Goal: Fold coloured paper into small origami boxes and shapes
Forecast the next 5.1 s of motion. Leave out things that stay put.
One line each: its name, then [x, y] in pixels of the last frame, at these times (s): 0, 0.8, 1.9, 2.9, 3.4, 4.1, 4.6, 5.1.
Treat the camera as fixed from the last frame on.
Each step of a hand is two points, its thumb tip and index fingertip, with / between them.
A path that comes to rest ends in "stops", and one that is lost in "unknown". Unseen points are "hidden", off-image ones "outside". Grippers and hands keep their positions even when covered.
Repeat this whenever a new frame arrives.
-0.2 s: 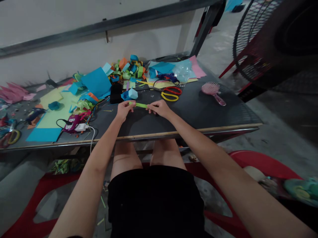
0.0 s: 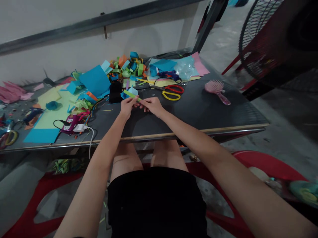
green paper strip: [134, 97] [135, 97] [134, 101] [135, 99] [133, 99] [137, 100] [138, 101] [140, 102]
left hand: [139, 96]/[138, 99] [143, 99]/[141, 101] [129, 90]/[129, 95] [141, 101]/[139, 103] [137, 96]/[135, 100] [140, 100]/[138, 99] [142, 103]/[141, 105] [141, 103]/[142, 104]
right hand: [140, 100]/[139, 105] [139, 102]/[138, 107] [137, 105]/[138, 109] [138, 104]/[138, 108] [138, 105]/[138, 108] [141, 105]/[139, 97] [139, 106]/[138, 102] [139, 107]/[139, 105]

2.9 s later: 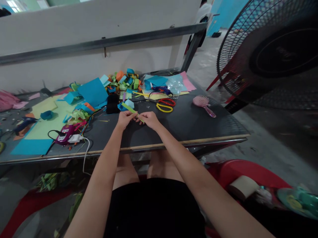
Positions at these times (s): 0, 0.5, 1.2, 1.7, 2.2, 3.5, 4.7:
right hand: [136, 115]/[135, 119] [135, 116]/[135, 119] [138, 116]/[136, 109] [137, 117]/[135, 113] [136, 118]/[136, 116] [138, 114]/[139, 112] [138, 113]/[138, 116]

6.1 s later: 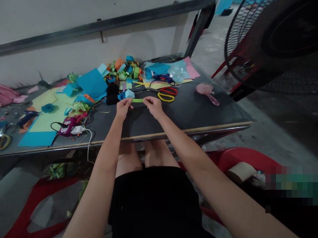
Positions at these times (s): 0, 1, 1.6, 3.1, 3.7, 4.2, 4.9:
green paper strip: [138, 100] [138, 101] [138, 102] [137, 105] [138, 104] [139, 103] [140, 107]
left hand: [133, 98]/[133, 99] [134, 98]/[133, 99] [134, 99]/[133, 100] [139, 103]/[138, 106] [137, 102]/[139, 104] [137, 102]/[137, 100] [138, 104]/[136, 102]
right hand: [142, 99]/[142, 101] [143, 100]/[142, 102] [142, 100]/[143, 104] [140, 104]/[138, 106] [142, 102]/[140, 102] [142, 101]/[141, 101] [143, 106]/[140, 100]

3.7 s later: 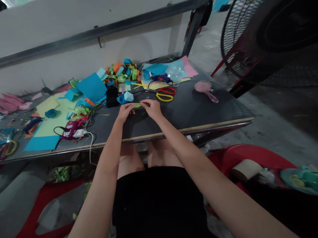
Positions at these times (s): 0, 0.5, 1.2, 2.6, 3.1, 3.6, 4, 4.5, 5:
right hand: [141, 103]/[139, 103] [141, 102]/[140, 102] [142, 107]/[139, 102] [139, 104]/[136, 106] [138, 107]/[136, 108] [138, 108]/[137, 111] stops

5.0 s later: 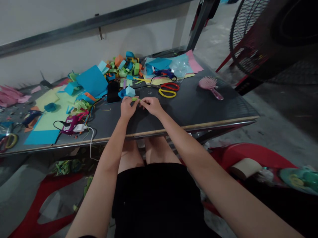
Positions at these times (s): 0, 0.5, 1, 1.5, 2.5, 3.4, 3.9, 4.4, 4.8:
green paper strip: [136, 99] [138, 101] [142, 99] stops
right hand: [139, 102]/[139, 106] [141, 102]/[137, 101] [143, 100]/[139, 97] [143, 99]/[139, 97] [141, 100]/[139, 102] stops

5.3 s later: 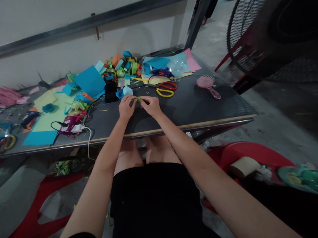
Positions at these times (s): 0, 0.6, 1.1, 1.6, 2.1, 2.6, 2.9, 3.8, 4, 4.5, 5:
left hand: [136, 99]/[137, 99] [137, 98]/[136, 98] [137, 99]/[133, 92] [136, 101]/[133, 98] [136, 101]/[137, 101] [138, 100]/[137, 95] [135, 99]/[133, 97] [136, 104]/[141, 97] [136, 102]/[141, 98] [137, 100]/[135, 96] [137, 102]/[136, 101]

